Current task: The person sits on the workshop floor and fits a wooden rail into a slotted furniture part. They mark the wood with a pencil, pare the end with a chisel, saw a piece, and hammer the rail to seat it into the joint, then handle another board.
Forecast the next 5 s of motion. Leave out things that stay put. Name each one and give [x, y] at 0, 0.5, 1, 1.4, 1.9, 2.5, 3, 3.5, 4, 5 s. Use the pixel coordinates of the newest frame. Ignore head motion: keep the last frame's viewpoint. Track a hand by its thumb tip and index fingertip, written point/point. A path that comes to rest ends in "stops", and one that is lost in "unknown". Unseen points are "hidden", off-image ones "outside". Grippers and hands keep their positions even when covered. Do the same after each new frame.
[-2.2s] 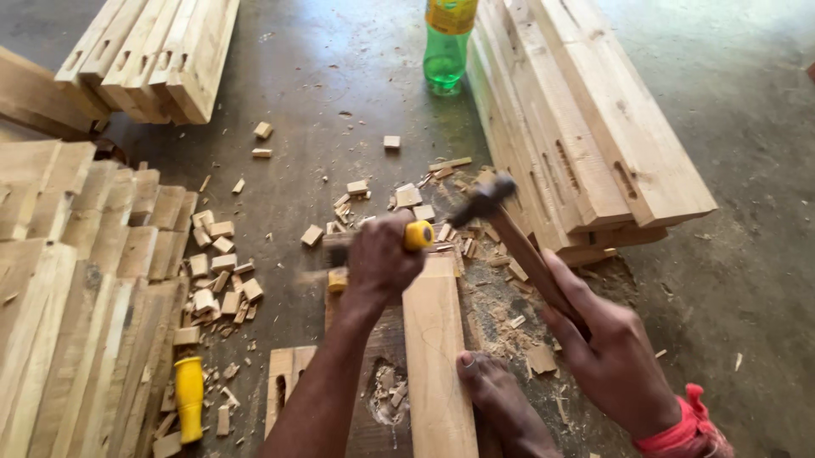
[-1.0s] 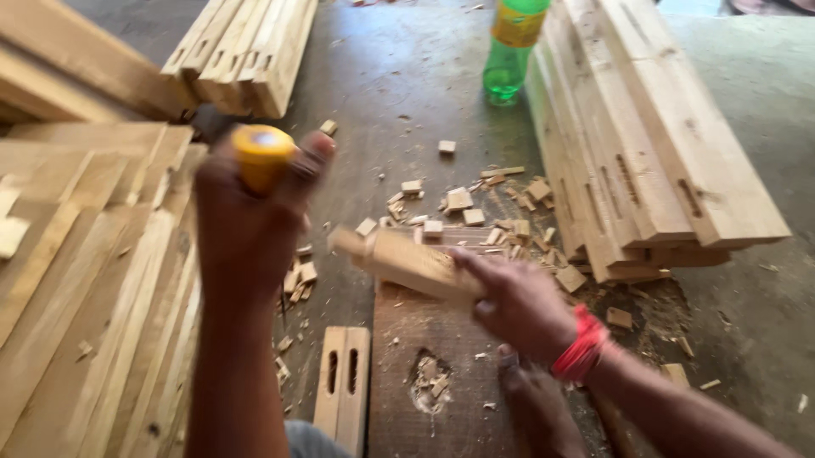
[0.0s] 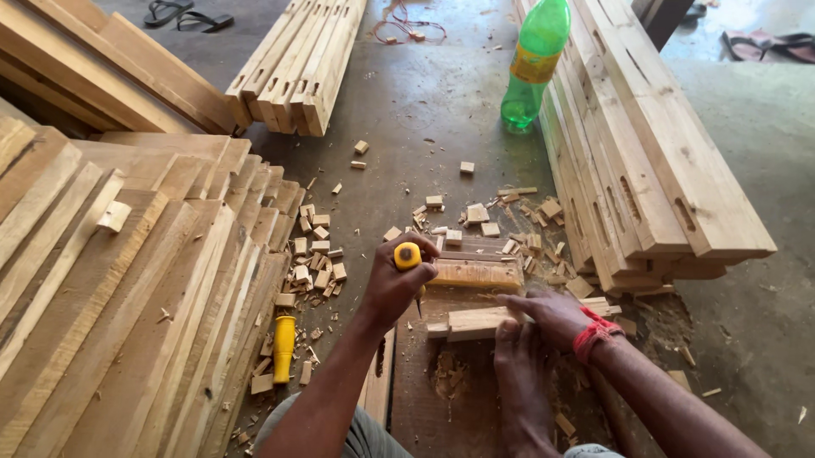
hammer with wooden handle: [609, 405] [609, 405] [591, 370] [588, 371] [600, 379] [654, 217] [492, 229] [478, 244] [473, 272] [476, 288]
yellow-handled chisel: [410, 270] [424, 268] [434, 257] [436, 260] [443, 265] [451, 274] [450, 276] [452, 278] [447, 285] [451, 290]
left hand: [434, 267]/[436, 258] [449, 267]/[449, 262] [458, 244]/[452, 250] [462, 247]/[456, 252] [470, 257]/[465, 263] [478, 274]/[469, 278] [476, 283]/[468, 284] [477, 284]/[469, 287] [474, 296]/[467, 298] [481, 302]/[464, 308]
right hand: [526, 313]/[501, 297] [522, 328]/[503, 296] [592, 385]/[606, 368] [592, 389]/[604, 373] [602, 400]/[610, 391] [635, 263]/[652, 234] [531, 260]/[508, 239] [538, 274]/[532, 263] [521, 294]/[531, 294] [541, 298]/[549, 297]

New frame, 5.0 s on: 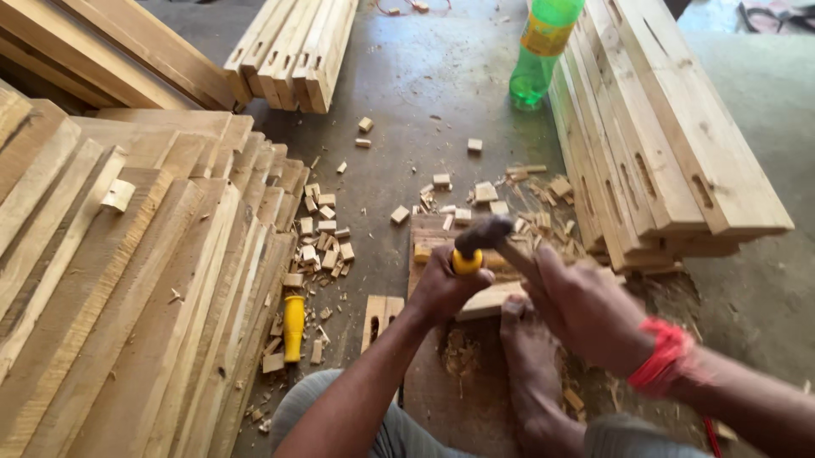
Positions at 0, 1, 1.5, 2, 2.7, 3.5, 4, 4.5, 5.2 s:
hammer with wooden handle: [512, 257] [621, 343] [616, 400] [616, 400] [616, 400] hidden hidden hidden [596, 362]
yellow-handled chisel: [463, 267] [403, 257] [424, 297] [374, 216] [426, 242] [428, 225] [430, 225] [435, 227] [445, 233]
short wooden rail with tenons: [499, 298] [499, 298] [532, 285] [489, 194] [515, 292] [527, 286] [528, 286] [526, 287] [522, 290]
left hand: [493, 279]/[477, 285] [438, 270]/[432, 252] [444, 310]/[457, 303] [397, 207]/[391, 210] [459, 237]/[449, 240] [455, 215]/[448, 216] [457, 214]/[448, 215] [464, 220]/[459, 222] [474, 232]/[468, 238]
right hand: [558, 273]/[566, 273] [620, 364]/[623, 374] [558, 268]/[551, 296] [522, 227]/[525, 201] [502, 300]/[482, 285] [487, 322]/[474, 272] [485, 323]/[473, 273] [485, 321]/[475, 274] [595, 372]/[616, 351]

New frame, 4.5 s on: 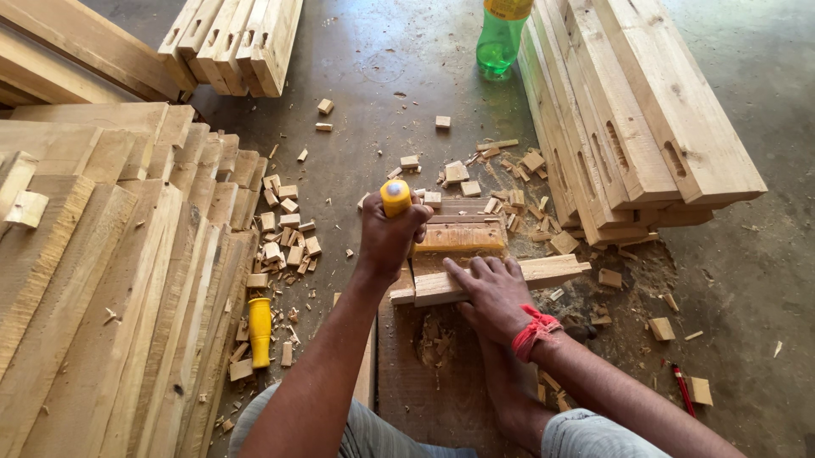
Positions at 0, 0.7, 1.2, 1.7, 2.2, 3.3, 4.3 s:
hammer with wooden handle: hidden [575, 337] [605, 323] [461, 190] [618, 95] [439, 234] [468, 231]
yellow-handled chisel: [399, 216] [408, 222] [413, 223] [413, 229] [419, 231] [417, 250] [426, 255]
left hand: [429, 206]/[423, 209] [439, 219]/[433, 226] [441, 220]/[436, 228] [444, 228]/[437, 232] [445, 237]/[437, 244] [452, 255]/[445, 249] [460, 266]/[448, 264]
right hand: [460, 307]/[448, 259] [575, 346]/[595, 324] [600, 335]/[609, 339] [495, 199]/[485, 183] [541, 144]/[535, 94] [456, 214]/[451, 215] [488, 241]/[494, 232]

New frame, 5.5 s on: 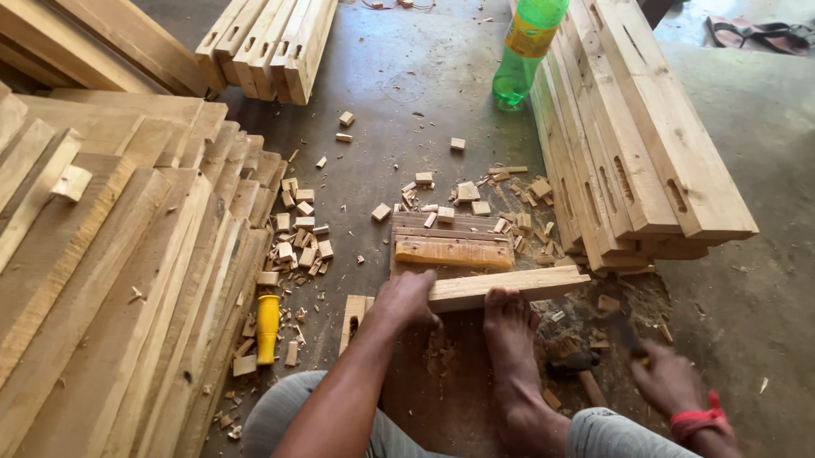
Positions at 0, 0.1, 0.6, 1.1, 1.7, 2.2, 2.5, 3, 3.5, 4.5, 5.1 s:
hammer with wooden handle: [588, 382] [588, 382] [588, 382] [588, 381] [588, 381] [587, 344] [588, 181] [638, 70] [506, 171] [492, 362] [484, 356]
yellow-handled chisel: [634, 346] [630, 367] [628, 406] stops
short wooden rail with tenons: [499, 286] [500, 285] [490, 275] [473, 310] [313, 307] [346, 300] [359, 285] [358, 290] [359, 292] [362, 296] [236, 145]
left hand: [445, 322]/[434, 283] [442, 312]/[430, 291] [425, 254]/[394, 262] [378, 213]/[406, 221] [273, 258]/[329, 274] [314, 238]/[372, 273] [325, 222]/[378, 258] [333, 224]/[379, 256] [336, 229]/[377, 258] [346, 226]/[385, 254] [281, 91]/[324, 105]
right hand: [627, 358]/[634, 349] [623, 378]/[627, 366] [606, 365]/[599, 327] [516, 395]/[528, 282] [562, 389]/[569, 355] [590, 377]/[596, 368] [611, 273]/[612, 245] [534, 217]/[520, 97] [486, 239]/[423, 169] [504, 373]/[507, 354] [450, 293]/[441, 237]

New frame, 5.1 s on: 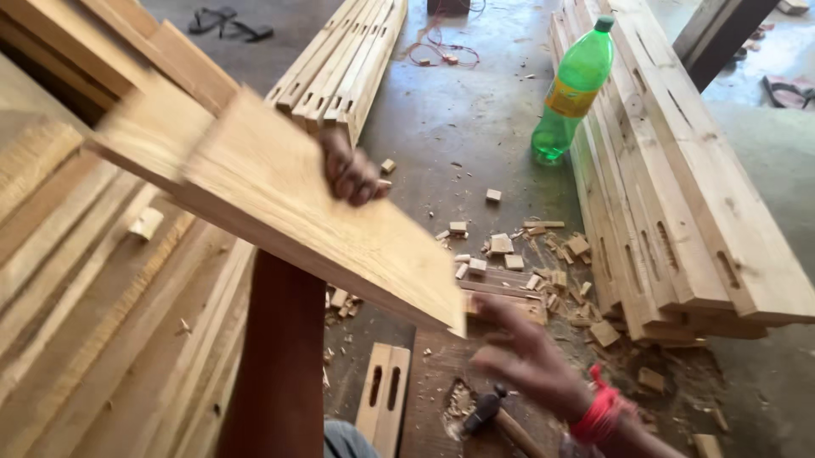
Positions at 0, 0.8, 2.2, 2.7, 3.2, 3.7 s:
hammer with wooden handle: [509, 427] hidden [515, 415] [584, 195] [619, 369] [606, 298]
short wooden rail with tenons: [287, 204] [466, 401] [328, 365] [364, 335] [340, 327] [362, 326]
left hand: [331, 151]/[368, 164] [459, 329]/[458, 338] [326, 278]/[362, 330] [353, 277]/[381, 307] [347, 273]/[373, 291] [344, 271]/[387, 291]
right hand: [476, 355]/[471, 294] [522, 367]/[498, 359] [531, 446]/[542, 450] [548, 287]/[555, 260] [526, 270]/[509, 275] [438, 429]/[461, 418]

